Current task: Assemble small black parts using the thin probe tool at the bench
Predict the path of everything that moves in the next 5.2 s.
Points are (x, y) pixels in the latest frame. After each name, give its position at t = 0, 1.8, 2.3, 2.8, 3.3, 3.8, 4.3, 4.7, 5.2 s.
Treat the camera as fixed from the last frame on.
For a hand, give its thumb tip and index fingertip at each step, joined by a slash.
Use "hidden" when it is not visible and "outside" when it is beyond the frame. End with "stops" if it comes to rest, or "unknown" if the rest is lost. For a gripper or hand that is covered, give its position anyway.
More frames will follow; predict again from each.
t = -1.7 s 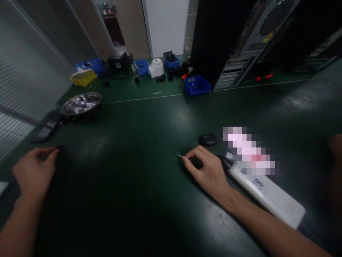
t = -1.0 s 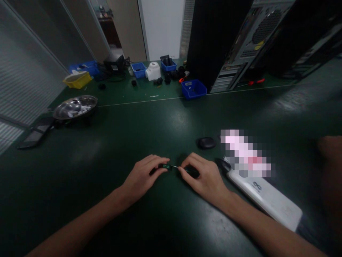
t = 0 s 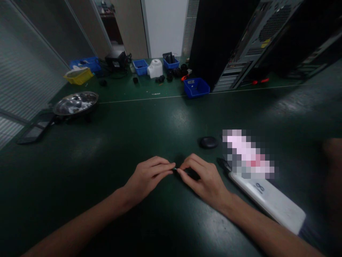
small black plastic part: (172, 170) (43, 147) (51, 145) (60, 144) (165, 165) (164, 167) (168, 168) (169, 170) (171, 171)
left hand: (169, 173)/(177, 166) (46, 148)/(44, 146) unknown
right hand: (181, 171)/(181, 173) (185, 165)/(186, 168) outside (177, 166)/(179, 171) (182, 164)/(183, 169) (182, 168)/(184, 172) (183, 169)/(185, 174) (180, 172)/(181, 175) (181, 170)/(181, 173)

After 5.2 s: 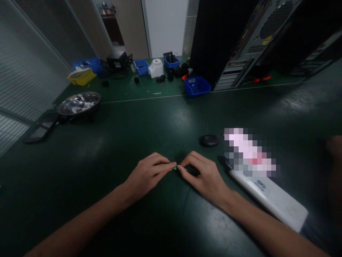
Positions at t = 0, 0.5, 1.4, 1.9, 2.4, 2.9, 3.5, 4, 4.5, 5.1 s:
thin metal probe with black handle: (188, 169) (192, 163) stops
small black plastic part: (172, 168) (162, 157) (152, 162) (79, 145) stops
left hand: (168, 172)/(178, 165) (160, 163)/(168, 154) (150, 166)/(157, 160) (78, 149)/(75, 143) (77, 147)/(75, 142) (77, 147)/(76, 143) (72, 148)/(71, 143) (72, 148)/(70, 143) stops
right hand: (182, 167)/(182, 170) (187, 160)/(187, 164) stops

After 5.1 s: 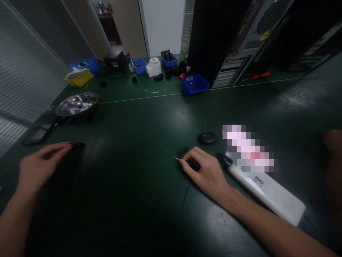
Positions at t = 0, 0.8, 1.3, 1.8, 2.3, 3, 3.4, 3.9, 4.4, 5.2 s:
small black plastic part: (77, 146) (77, 146) (77, 145) (81, 144) (80, 145) (79, 143) (82, 144) (80, 144) (79, 144) (159, 156)
left hand: (70, 150)/(68, 146) (65, 147)/(67, 144) (68, 142)/(75, 141) (78, 148)/(80, 144) (75, 148)/(74, 143) (74, 146)/(74, 141) (71, 149)/(79, 142) (75, 147)/(74, 142) (75, 145)/(76, 140) (156, 160)/(161, 152)

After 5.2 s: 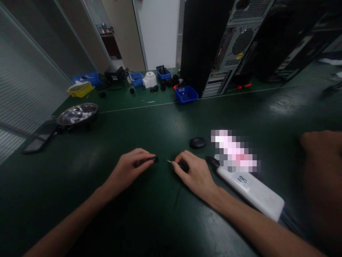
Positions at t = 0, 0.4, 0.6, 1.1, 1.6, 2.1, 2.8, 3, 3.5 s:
small black plastic part: (151, 159) (158, 165) (160, 164) (161, 165) (165, 166) (165, 167) (166, 168) (164, 166) (157, 173)
left hand: (149, 163)/(153, 156) (161, 169)/(165, 162) (161, 168)/(166, 163) (161, 169)/(168, 164) (161, 169)/(170, 162) (160, 171)/(171, 155) (168, 171)/(175, 169) (166, 169)/(173, 165) (151, 176)/(160, 171)

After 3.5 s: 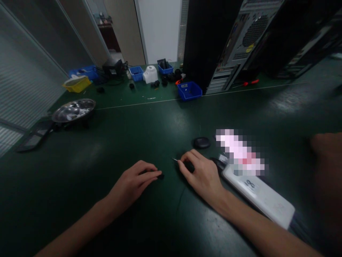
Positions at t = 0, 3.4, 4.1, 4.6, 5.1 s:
thin metal probe with black handle: (186, 165) (185, 166) (182, 171) (180, 173) (179, 174)
small black plastic part: (159, 176) (44, 155) (161, 166) (162, 169) (164, 172)
left hand: (152, 179)/(163, 173) (52, 156)/(50, 155) (161, 169)/(165, 166) (160, 173)/(168, 170) (163, 175)/(170, 172)
right hand: (181, 161)/(182, 164) (179, 163)/(180, 166) (176, 168)/(177, 170) (174, 170)/(174, 173) (173, 172)/(173, 175)

